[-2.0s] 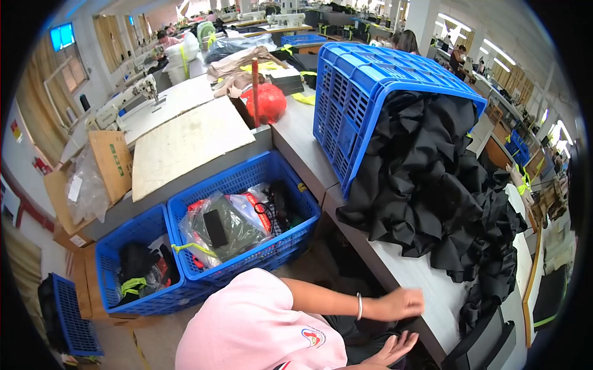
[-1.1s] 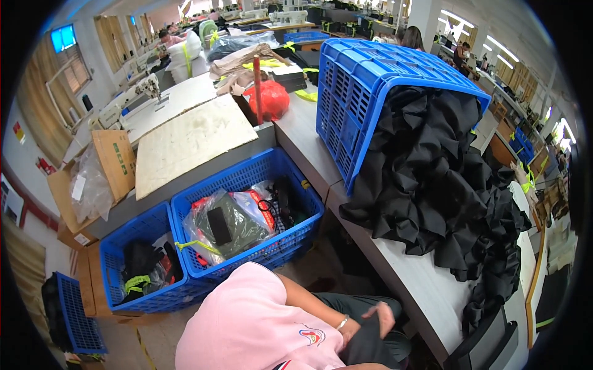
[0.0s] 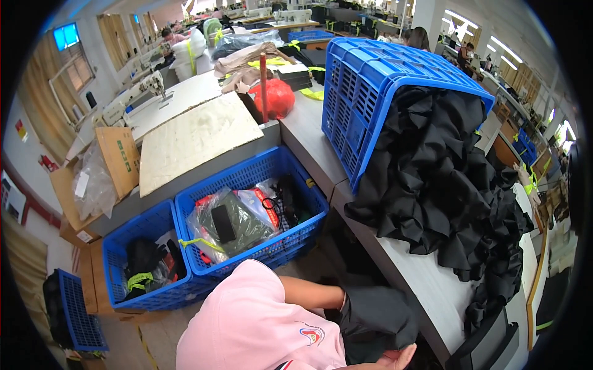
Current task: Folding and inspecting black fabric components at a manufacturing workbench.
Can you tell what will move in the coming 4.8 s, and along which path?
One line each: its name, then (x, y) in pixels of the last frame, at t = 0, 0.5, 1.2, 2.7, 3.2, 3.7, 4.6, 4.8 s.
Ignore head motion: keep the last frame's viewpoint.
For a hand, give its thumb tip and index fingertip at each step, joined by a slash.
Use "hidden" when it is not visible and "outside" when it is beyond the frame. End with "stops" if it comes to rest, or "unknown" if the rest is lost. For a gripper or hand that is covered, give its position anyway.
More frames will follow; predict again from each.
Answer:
black fabric sleeve: (376, 322) (394, 311) (392, 311) (439, 301) (444, 294) (453, 296) (454, 301) (454, 301)
dark gray stiffener panel: hidden hidden (493, 335) (493, 335) (493, 335) (493, 335) (502, 333) (441, 316)
left hand: (387, 312)/(392, 313) (381, 300)/(385, 298) (371, 288)/(373, 290) (428, 308)/(438, 304) (425, 278)/(433, 270) (427, 282)/(447, 278) (423, 335)/(432, 329) (422, 326)/(425, 332)
right hand: (415, 343)/(409, 341) (412, 329)/(433, 322) (397, 357)/(403, 359) (432, 314)/(436, 311) (440, 321)/(449, 312) (443, 323)/(457, 315) (471, 353)/(469, 356) (405, 347)/(408, 349)

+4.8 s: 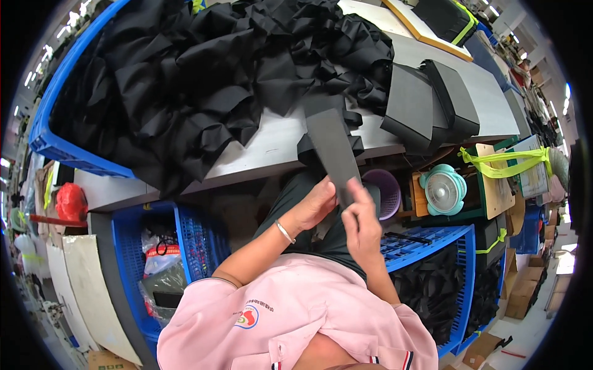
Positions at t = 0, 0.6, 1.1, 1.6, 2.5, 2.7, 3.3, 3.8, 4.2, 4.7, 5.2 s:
black fabric sleeve: (320, 139) (320, 139) (331, 122) (339, 130) (341, 158) (340, 158) (340, 156) (339, 156) (351, 142) (337, 139) (326, 140)
dark gray stiffener panel: (334, 155) (342, 202) (335, 189) hidden hidden hidden hidden hidden hidden hidden hidden
left hand: (330, 184)/(349, 172) (347, 212)/(350, 203) (306, 156)/(311, 144) (341, 200)/(352, 201) (318, 201)/(330, 174) (316, 202)/(325, 175) (321, 203)/(331, 181) (321, 208)/(334, 185) (301, 187)/(305, 170) (308, 188)/(314, 185) (312, 201)/(312, 191)
right hand: (346, 212)/(350, 210) (342, 233)/(347, 214) (350, 210)/(351, 194) (337, 194)/(341, 186) (353, 178)/(344, 169) (357, 180)/(345, 170) (359, 183)/(344, 173) (355, 180)/(342, 173) (339, 179)/(345, 168) (323, 181)/(324, 172) (303, 181)/(311, 177)

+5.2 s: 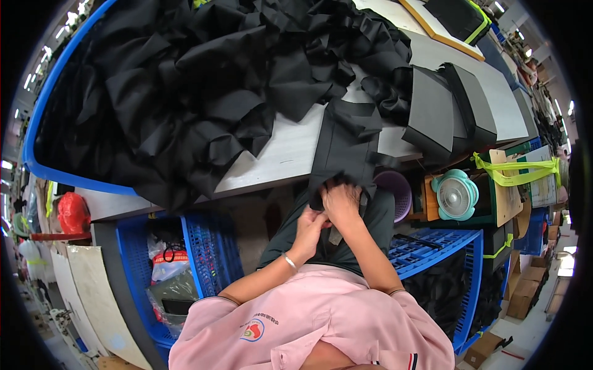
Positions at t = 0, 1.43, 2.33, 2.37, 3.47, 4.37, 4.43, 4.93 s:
black fabric sleeve: (346, 153) (390, 247) hidden hidden hidden hidden hidden hidden
black fabric sleeve: (387, 95) (387, 95) (387, 95) (382, 92) (346, 164) (351, 178) (356, 185) (371, 227)
left hand: (327, 213)/(326, 201) (372, 231)/(376, 219) (331, 224)/(336, 219) (331, 224)/(338, 220) (300, 145)/(305, 138) (341, 211)/(349, 200) (348, 223)/(356, 214) (363, 261)/(365, 240)
right hand: (317, 192)/(325, 187) (406, 247)/(407, 236) (390, 137)/(393, 114) (391, 127)/(396, 104) (374, 181)/(378, 178) (344, 204)/(341, 198) (346, 205)/(343, 198) (367, 158)/(362, 147)

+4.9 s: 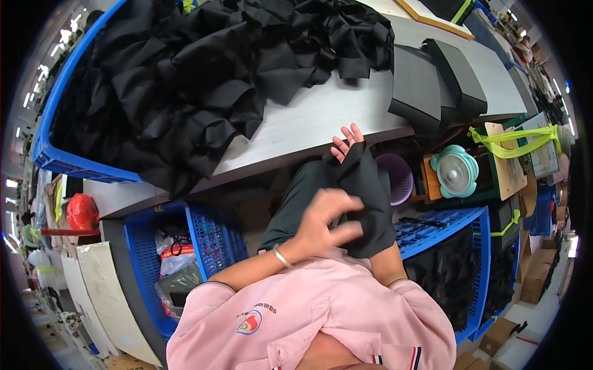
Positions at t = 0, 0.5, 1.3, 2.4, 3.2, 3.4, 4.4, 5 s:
black fabric sleeve: (365, 199) (366, 202) (339, 155) (316, 220) (325, 195) (327, 188) (307, 176) (314, 120)
left hand: (357, 229)/(357, 206) (335, 160)/(330, 153) (324, 136)/(326, 140) (289, 166)/(310, 176) (343, 138)/(347, 123) (330, 145)/(349, 137) (301, 199)/(308, 184) (299, 150)/(307, 147)
right hand: (356, 134)/(352, 126) (340, 155)/(343, 139) (329, 155)/(322, 143) (345, 182)/(325, 190) (339, 196)/(332, 201) (384, 189)/(390, 176) (363, 161)/(372, 142) (374, 109)/(374, 101)

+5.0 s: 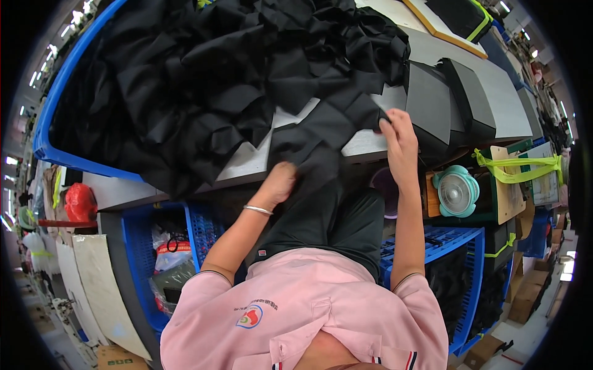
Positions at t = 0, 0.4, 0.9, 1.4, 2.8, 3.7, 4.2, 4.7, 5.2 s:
black fabric sleeve: (324, 134) (347, 130) (353, 134) (349, 130) (357, 121) (357, 121) (367, 143) (375, 156) (375, 156)
dark gray stiffener panel: (429, 106) (429, 106) (429, 106) (429, 106) (349, 163) (353, 202) hidden hidden hidden
left hand: (306, 162)/(314, 158) (309, 136)/(307, 125) (335, 135)/(343, 133) (318, 133)/(313, 127) (346, 189)/(368, 166) (326, 163)/(322, 150) (365, 204)/(383, 202) (344, 210)/(338, 173) (341, 203)/(355, 181)
right hand: (386, 131)/(387, 122) (371, 165)/(367, 161) (380, 147)/(361, 140) (371, 147)/(379, 144) (366, 222)/(367, 206) (361, 225)/(368, 208) (355, 186)/(358, 183) (378, 172)/(372, 162) (381, 176)/(374, 166)

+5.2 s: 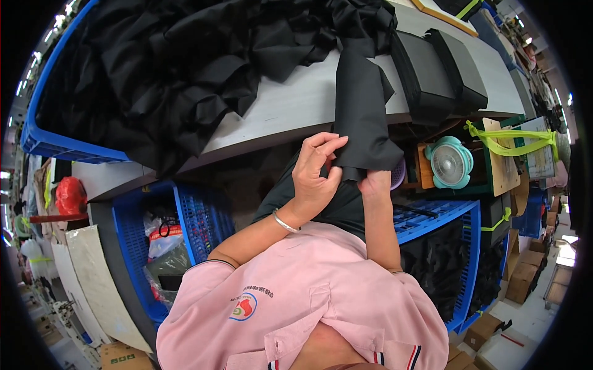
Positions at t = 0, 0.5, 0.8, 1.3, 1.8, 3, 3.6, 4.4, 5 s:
black fabric sleeve: (363, 116) (362, 118) (364, 113) (351, 106) (342, 100) (338, 167) (329, 147) hidden hidden
left hand: (330, 165)/(343, 139) (330, 174)/(345, 151) (326, 169)/(336, 146) (308, 149)/(313, 139) (325, 165)/(329, 162) (314, 155)/(323, 153) (316, 168)/(312, 149) (328, 170)/(328, 163) (278, 71)/(281, 47)
right hand: (371, 137)/(363, 128) (371, 140)/(363, 129) (361, 140)/(363, 128) (330, 145)/(330, 135) (321, 133)/(324, 129) (362, 165)/(363, 165) (346, 177)/(357, 173) (480, 249)/(485, 253) (369, 169)/(373, 154)

